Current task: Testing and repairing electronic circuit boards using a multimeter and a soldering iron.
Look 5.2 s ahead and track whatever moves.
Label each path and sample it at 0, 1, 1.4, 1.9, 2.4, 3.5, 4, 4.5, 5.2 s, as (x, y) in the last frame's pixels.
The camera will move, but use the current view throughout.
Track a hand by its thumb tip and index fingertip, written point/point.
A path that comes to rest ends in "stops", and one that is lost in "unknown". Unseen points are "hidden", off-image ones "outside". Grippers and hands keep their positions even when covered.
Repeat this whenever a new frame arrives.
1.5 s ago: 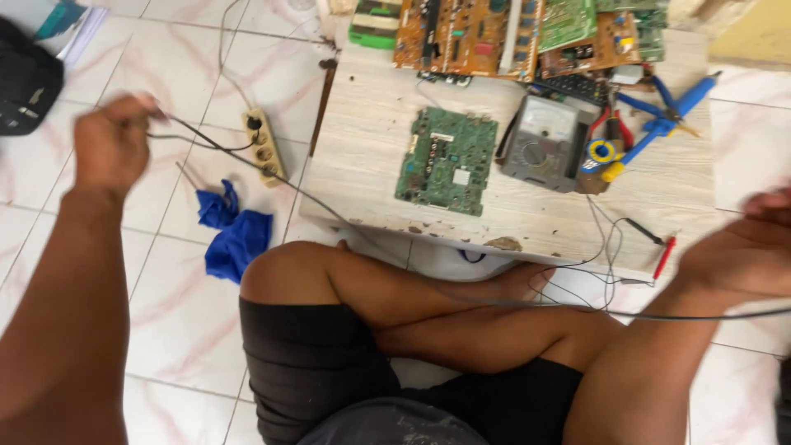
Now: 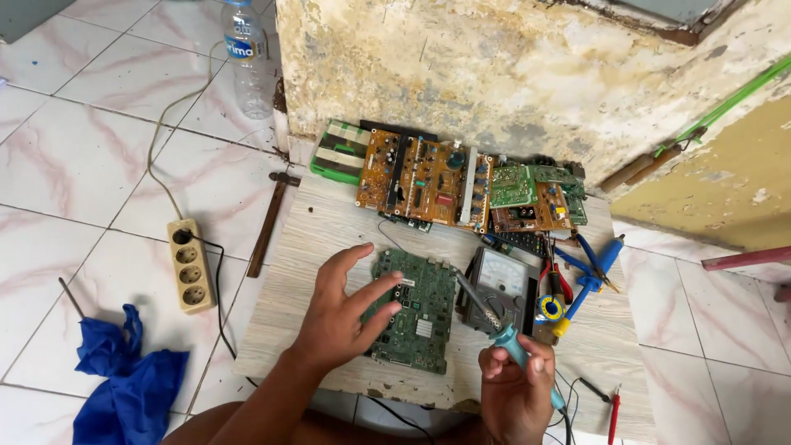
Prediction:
light blue soldering iron: (509, 342) (485, 349) (481, 348) (475, 343) (470, 342) (458, 353) (454, 357) (591, 381) (546, 399)
left hand: (397, 307)/(399, 277) (402, 303)/(381, 305) (367, 271)/(359, 267) (380, 296)/(407, 287) (366, 279)/(397, 256) (361, 266)/(338, 266) (338, 251)/(324, 224) (334, 269)/(333, 275) (416, 383)/(407, 384)
right hand: (537, 360)/(523, 345) (502, 368)/(500, 347) (496, 370)/(498, 347) (479, 372)/(491, 350) (470, 374)/(482, 365) (455, 394)/(460, 387) (456, 390)/(463, 380) (621, 411)/(630, 408) (570, 407)/(555, 408)

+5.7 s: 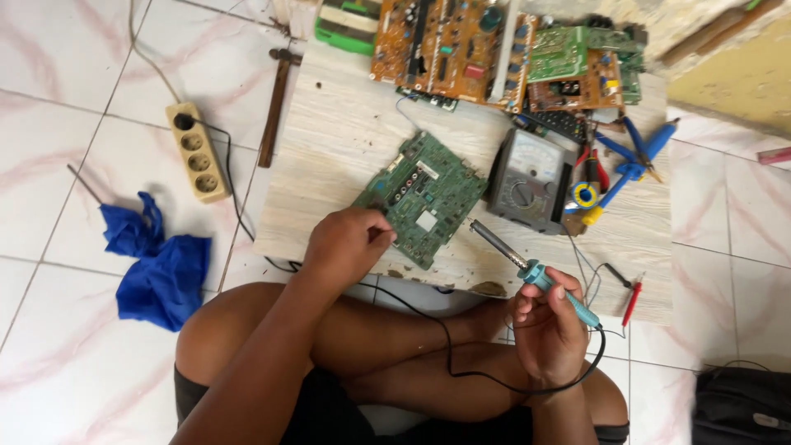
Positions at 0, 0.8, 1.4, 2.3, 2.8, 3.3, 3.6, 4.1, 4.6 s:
light blue soldering iron: (535, 273) (513, 278) (521, 275) (479, 279) (476, 278) (476, 277) (476, 278) (477, 279) (494, 273)
right hand: (559, 292)/(552, 272) (530, 291)/(529, 277) (532, 292)/(536, 276) (485, 293)/(490, 279) (484, 291)/(488, 277) (482, 291)/(489, 279) (482, 291)/(488, 279) (483, 291)/(490, 278) (510, 283)/(510, 273)

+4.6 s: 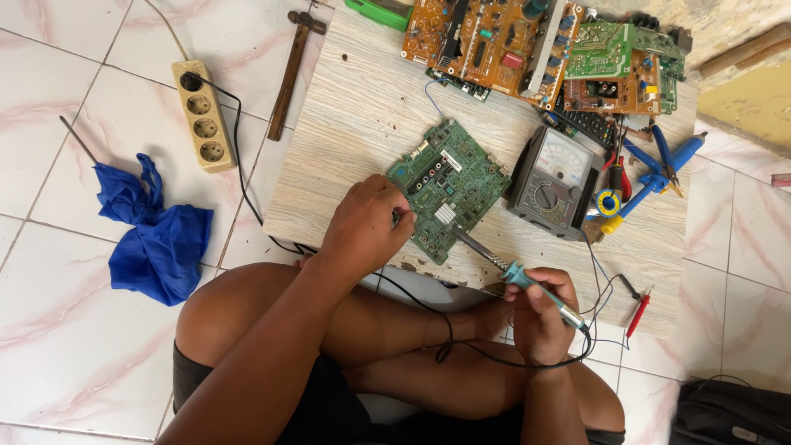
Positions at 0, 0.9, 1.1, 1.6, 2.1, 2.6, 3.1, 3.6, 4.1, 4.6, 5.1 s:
light blue soldering iron: (515, 274) (513, 233) (503, 245) (493, 214) (579, 243) (556, 248) (530, 265) (512, 264) (504, 266) stops
green circuit board with silver heatsink: (442, 189) (442, 189) (438, 194) (440, 173) (453, 169) stops
left hand: (408, 213)/(403, 216) (315, 138)/(301, 106) (402, 182)/(389, 149) (416, 187)/(385, 152) (365, 145)/(365, 117) (424, 212)/(430, 206) (424, 205)/(419, 209) stops
right hand: (531, 286)/(531, 275) (499, 269)/(501, 249) (446, 285)/(484, 259) (455, 251)/(479, 230) (547, 269)/(554, 256) (571, 276)/(571, 249) (543, 280)/(545, 270) (516, 280)/(529, 265) (510, 283)/(521, 267) (507, 275)/(517, 268) (507, 275)/(517, 268)

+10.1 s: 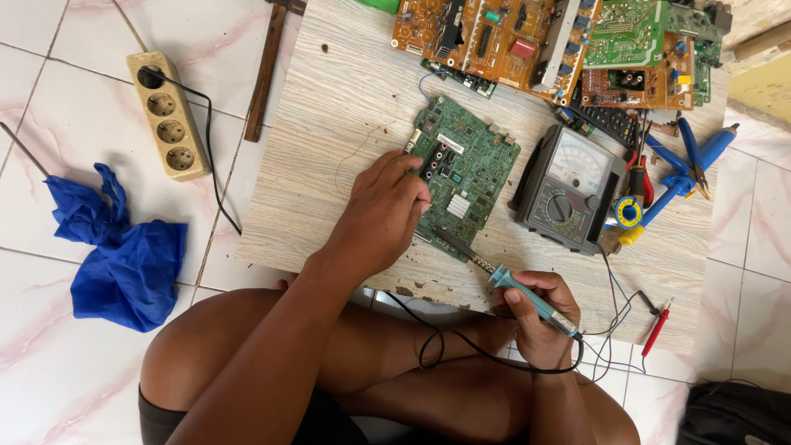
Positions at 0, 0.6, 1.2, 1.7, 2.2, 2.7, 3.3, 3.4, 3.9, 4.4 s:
light blue soldering iron: (502, 277) (532, 273) (526, 282) (556, 262) (546, 313) (490, 322) (483, 319) (483, 317) stops
green circuit board with silver heatsink: (456, 177) (461, 183) (473, 198) (469, 183) (459, 186) stops
thin copper wire: (347, 157) (353, 160) (353, 163) (362, 162) (353, 170) stops
left hand: (423, 207)/(420, 206) (416, 208)/(415, 206) (424, 219)/(420, 215) (426, 229)/(423, 223) (440, 228)/(442, 225) (449, 236)/(453, 224) (445, 236)/(447, 231) stops
right hand: (509, 294)/(519, 280) (544, 292)/(550, 277) (538, 297)/(543, 283) (578, 278)/(574, 263) (557, 334)/(565, 318) (489, 339)/(503, 335) (482, 339)/(495, 330) (484, 338)/(498, 330) (482, 335)/(495, 328) (481, 333)/(492, 327)

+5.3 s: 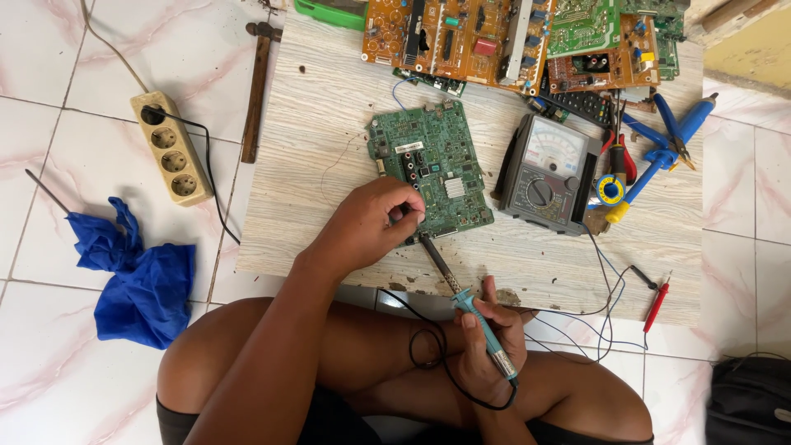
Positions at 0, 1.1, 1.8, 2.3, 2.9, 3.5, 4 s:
light blue soldering iron: (463, 299) (465, 300) (465, 301) (465, 302) (488, 317) (252, 225) (521, 243)
left hand: (415, 222)/(417, 214) (415, 220)/(417, 214) (415, 221)/(417, 213) (414, 220)/(416, 214) (364, 170)/(368, 160) outside (183, 143)/(176, 133)
right hand: (467, 319)/(476, 311) (467, 318)/(478, 311) (467, 319)/(477, 311) (468, 320)/(476, 314) (496, 337)/(505, 330) (253, 235)/(264, 226) (533, 263)/(543, 249)

